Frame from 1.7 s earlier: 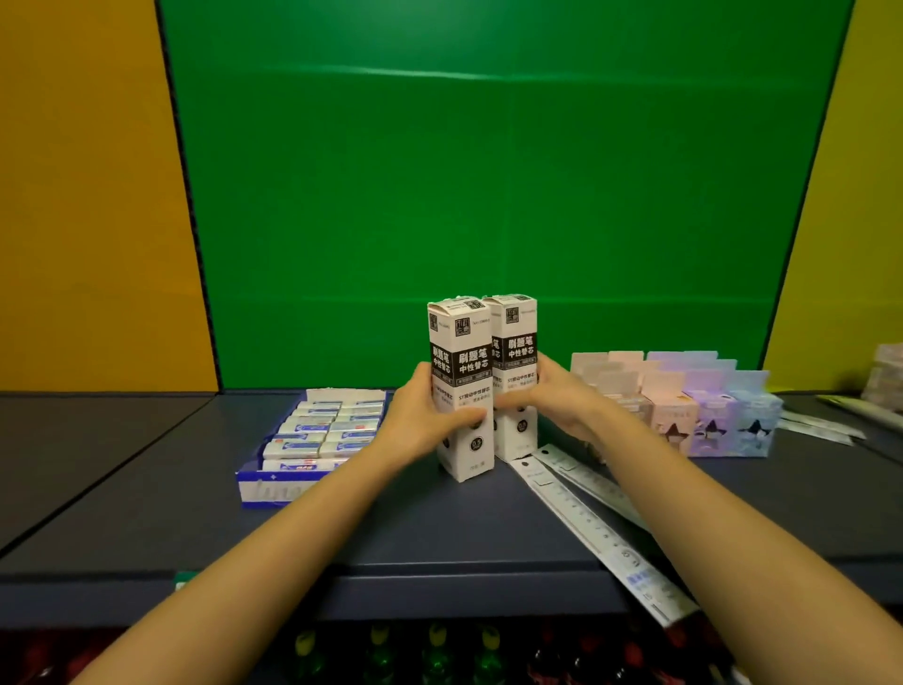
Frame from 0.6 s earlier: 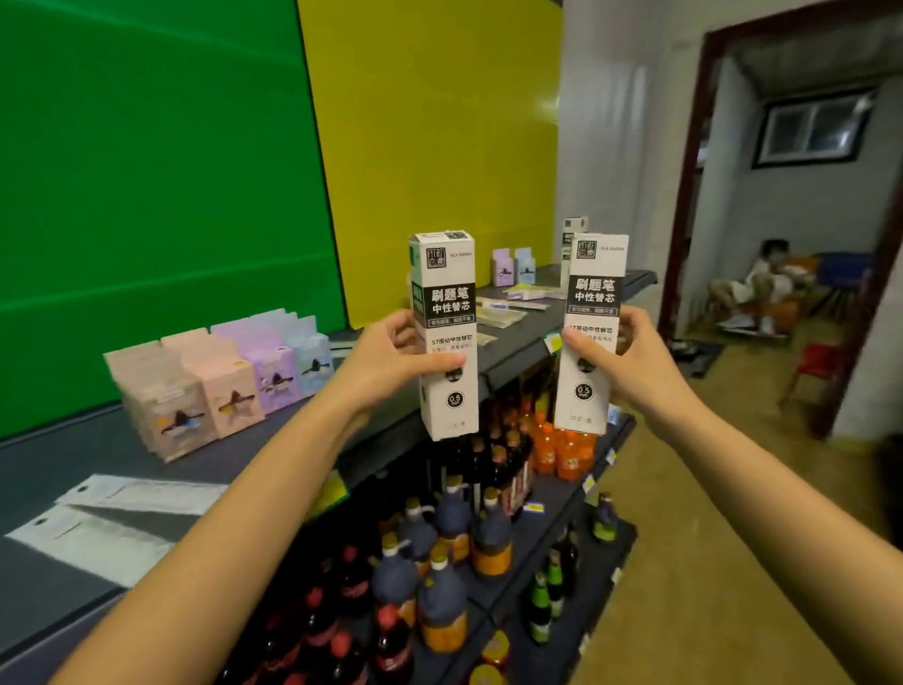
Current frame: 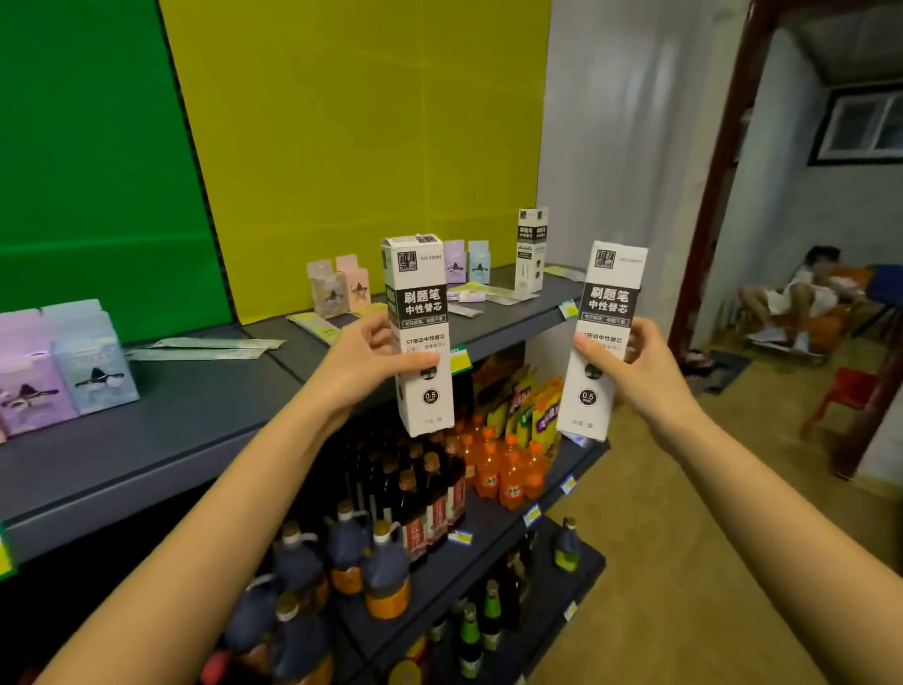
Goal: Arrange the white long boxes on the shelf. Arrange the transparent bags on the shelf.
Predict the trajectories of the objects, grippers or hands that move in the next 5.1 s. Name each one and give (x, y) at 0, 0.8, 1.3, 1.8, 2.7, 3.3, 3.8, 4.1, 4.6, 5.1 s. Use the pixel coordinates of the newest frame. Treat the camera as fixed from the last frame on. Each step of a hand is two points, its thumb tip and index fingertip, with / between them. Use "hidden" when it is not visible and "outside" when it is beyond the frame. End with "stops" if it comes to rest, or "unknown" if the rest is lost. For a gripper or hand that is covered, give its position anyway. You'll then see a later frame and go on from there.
white long pen refill box: (419, 335) (548, 243) (573, 236) (561, 249) stops
white long pen refill box: (602, 342) (631, 248) (613, 231) (572, 236) stops
transparent set square bag with yellow header: hidden hidden (547, 271) (547, 271) (547, 271) (527, 280) (531, 277) (541, 264) (559, 243) (514, 274)
bunch of transparent set square bags with yellow headers: (567, 273) (567, 273) (567, 273) (567, 273) (567, 273) (569, 273) (575, 263) (589, 255) (641, 207) (586, 239)
left hand: (433, 360)/(420, 328) (565, 255)/(548, 236) (588, 245)/(561, 232) (574, 255)/(550, 242) (526, 275)/(507, 274) (516, 288)/(477, 281) (523, 287)/(493, 287) (526, 277)/(508, 273) (532, 255)/(519, 247) (486, 284)/(470, 278)
right hand: (577, 335)/(605, 316) (618, 250)/(622, 239) (601, 235)/(595, 222) (559, 242)/(550, 229) (572, 269)/(576, 272) (571, 277)/(575, 272) (581, 277)/(575, 273) (588, 264)/(580, 257) (636, 213)/(633, 200) (580, 249)/(569, 237)

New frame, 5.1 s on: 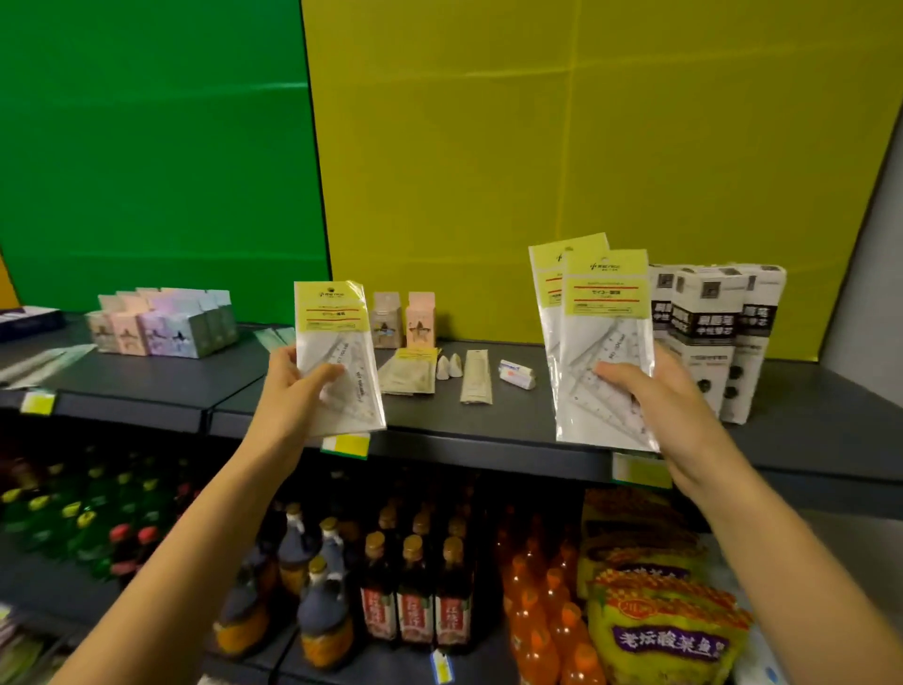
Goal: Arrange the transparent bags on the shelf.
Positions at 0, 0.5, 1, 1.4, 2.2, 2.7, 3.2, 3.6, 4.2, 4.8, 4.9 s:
transparent set square bag with yellow header: (339, 357) (325, 347) (389, 356) (377, 359) (394, 363) (391, 370) (391, 370) (391, 370) (391, 370) hidden hidden
bunch of transparent set square bags with yellow headers: (598, 343) (420, 342) (408, 336) (380, 343) (379, 353) stops
pair of white erasers in blue sleeves: (449, 367) (449, 367) (449, 367) (449, 367) (449, 367) (449, 367) (454, 367) (454, 372) (463, 371) (380, 304) (333, 302)
pair of white erasers in blue sleeves: (516, 374) (516, 374) (516, 374) (516, 374) (516, 374) (514, 373) (511, 371) (514, 370) (514, 368) (493, 326) (460, 311)
left hand: (337, 360)/(319, 345) (332, 347)/(323, 339) (395, 355)/(394, 347) (376, 342)/(384, 352) (388, 358)/(400, 350) (397, 340)/(412, 327) (435, 371)/(466, 353) (436, 360)/(466, 359) (451, 378)/(453, 370) (388, 313)/(387, 320) (343, 309)/(340, 317)
right hand: (596, 360)/(590, 332) (474, 360)/(462, 353) (445, 349)/(438, 339) (409, 354)/(404, 347) (419, 371)/(423, 382) (483, 341)/(475, 339) (496, 377)/(511, 346) (498, 370)/(506, 354) (500, 373)/(514, 360) (472, 328)/(480, 326) (440, 312)/(446, 313)

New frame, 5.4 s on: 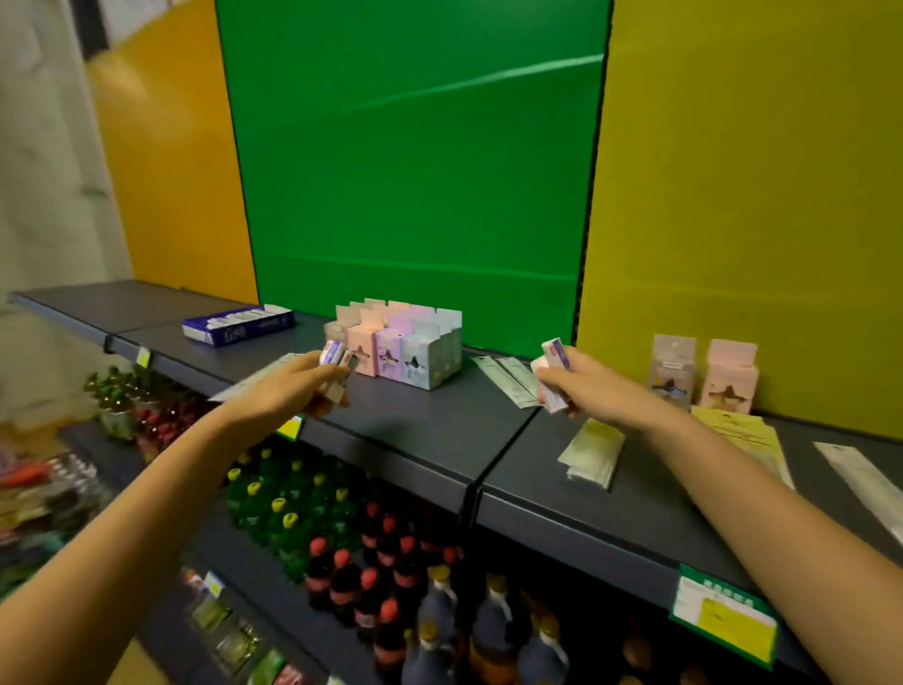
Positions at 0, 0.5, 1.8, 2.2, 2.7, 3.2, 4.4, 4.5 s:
pair of white erasers in blue sleeves: (336, 359) (113, 359) (141, 277) (182, 287) (189, 307) (188, 305) (170, 288) (169, 288)
pair of white erasers in blue sleeves: (552, 367) (291, 345) (206, 291) (194, 288) (186, 291) (190, 291) (189, 309) (189, 310)
left hand: (349, 366)/(357, 368) (138, 356)/(145, 374) (157, 279)/(172, 283) (197, 294)/(208, 297) (202, 317)/(217, 316) (203, 316)/(213, 316) (191, 297)/(196, 298) (190, 296)/(196, 298)
right hand: (533, 365)/(539, 377) (290, 344)/(289, 354) (219, 299)/(224, 302) (215, 296)/(222, 304) (207, 303)/(214, 309) (210, 302)/(220, 307) (207, 322)/(219, 321) (207, 323)/(219, 322)

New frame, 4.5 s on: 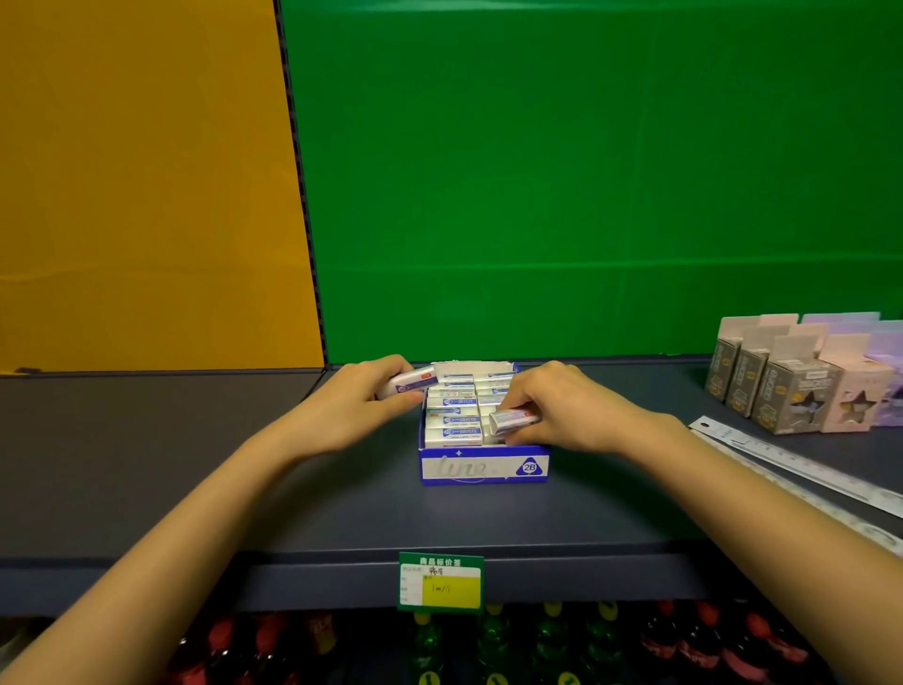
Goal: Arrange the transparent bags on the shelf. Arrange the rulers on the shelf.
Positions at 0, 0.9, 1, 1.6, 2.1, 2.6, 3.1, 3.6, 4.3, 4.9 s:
pair of white erasers in blue sleeves: (411, 381) (422, 402) (423, 405) (438, 413) (456, 433) (467, 441) stops
pair of white erasers in blue sleeves: (511, 421) (504, 407) (508, 427) (505, 440) (507, 440) (505, 440) (514, 443) stops
ruler in clear white sleeve: (811, 500) (811, 500) (811, 500) (811, 500) (811, 500) (811, 500) (811, 500) (811, 500) (819, 512) (802, 419)
ruler in clear white sleeve: (801, 465) (801, 465) (801, 465) (801, 465) (801, 465) (801, 465) (801, 465) (801, 465) (824, 474) outside
left hand: (426, 387)/(421, 387) (433, 405)/(436, 402) (433, 408)/(440, 396) (439, 414)/(450, 392) (457, 433)/(467, 409) (455, 442)/(466, 433) (468, 425)/(473, 420) (683, 478)/(649, 496) outside outside
right hand: (497, 434)/(499, 424) (503, 412)/(496, 414) (503, 427)/(486, 418) (521, 437)/(503, 431) (526, 433)/(504, 435) (535, 428)/(501, 430) (549, 431)/(519, 414) (812, 454)/(828, 447) (872, 496)/(883, 476) outside

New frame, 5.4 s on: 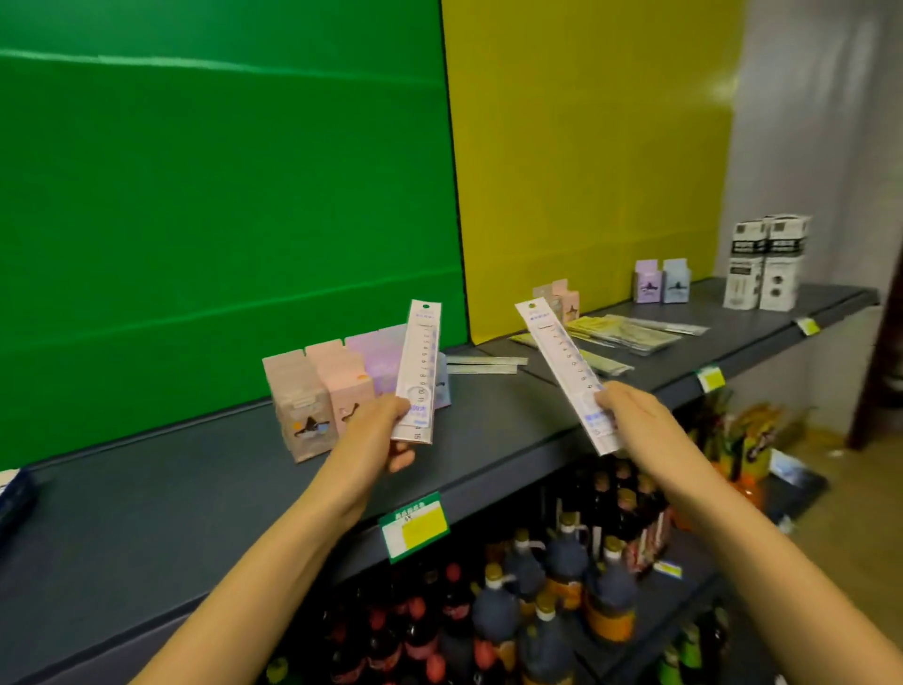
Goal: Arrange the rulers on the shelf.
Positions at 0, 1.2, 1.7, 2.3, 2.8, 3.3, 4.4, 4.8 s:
ruler in clear white sleeve: (418, 371) (705, 290) (687, 300) (673, 317) (668, 323) stops
ruler in clear white sleeve: (569, 374) (759, 287) (709, 282) (671, 312) (667, 322) stops
left hand: (404, 401)/(418, 419) (719, 299)/(731, 308) (702, 310)/(715, 322) (689, 321)/(683, 337) (675, 310)/(648, 309) (669, 308)/(647, 310) (569, 304)/(524, 278) (565, 295)/(549, 278)
right hand: (597, 388)/(593, 414) (772, 290)/(766, 307) (718, 288)/(707, 292) (685, 306)/(669, 306) (681, 306)/(665, 311) (691, 308)/(668, 302) (584, 306)/(565, 280) (578, 293)/(563, 275)

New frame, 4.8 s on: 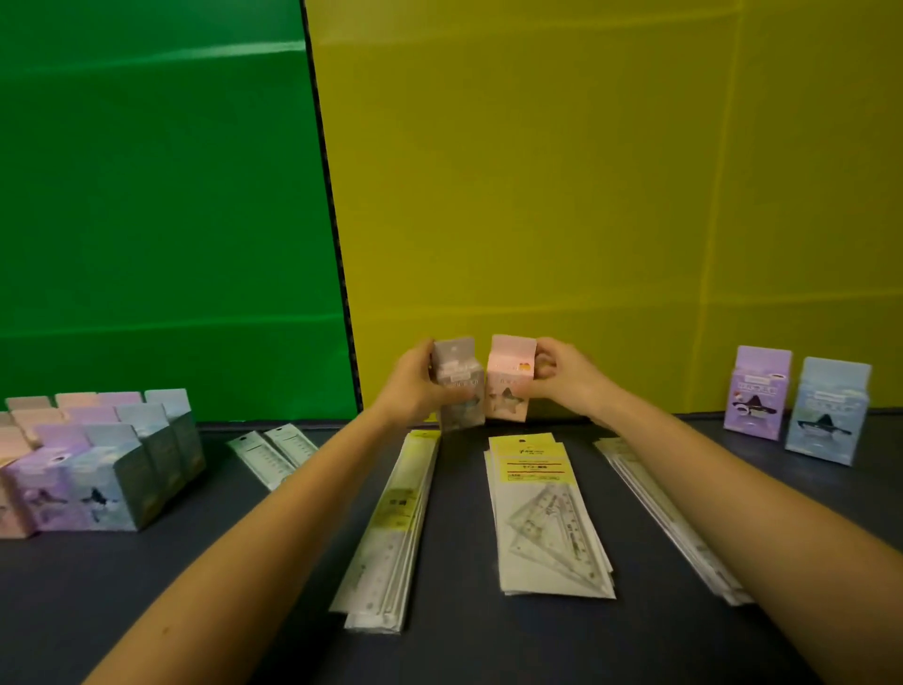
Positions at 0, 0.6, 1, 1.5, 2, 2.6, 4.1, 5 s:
small gray-brown box with star window: (459, 383) (169, 460) outside outside outside outside outside outside
small pink box with star window: (509, 379) (359, 407) (72, 503) outside outside outside stops
ruler in clear white sleeve: (261, 459) (261, 459) (261, 459) (261, 459) (261, 459) (261, 459) (259, 482) (287, 476)
ruler in clear white sleeve: (293, 445) (293, 445) (293, 445) (293, 445) (293, 445) (293, 445) (298, 465) (369, 417)
left hand: (472, 396)/(453, 360) (165, 480)/(146, 424) outside outside outside outside (245, 485)/(236, 466) (282, 494)/(265, 455)
right hand: (514, 395)/(513, 354) (359, 435)/(365, 372) (27, 537)/(79, 458) outside outside outside (281, 485)/(315, 486) (353, 428)/(373, 428)

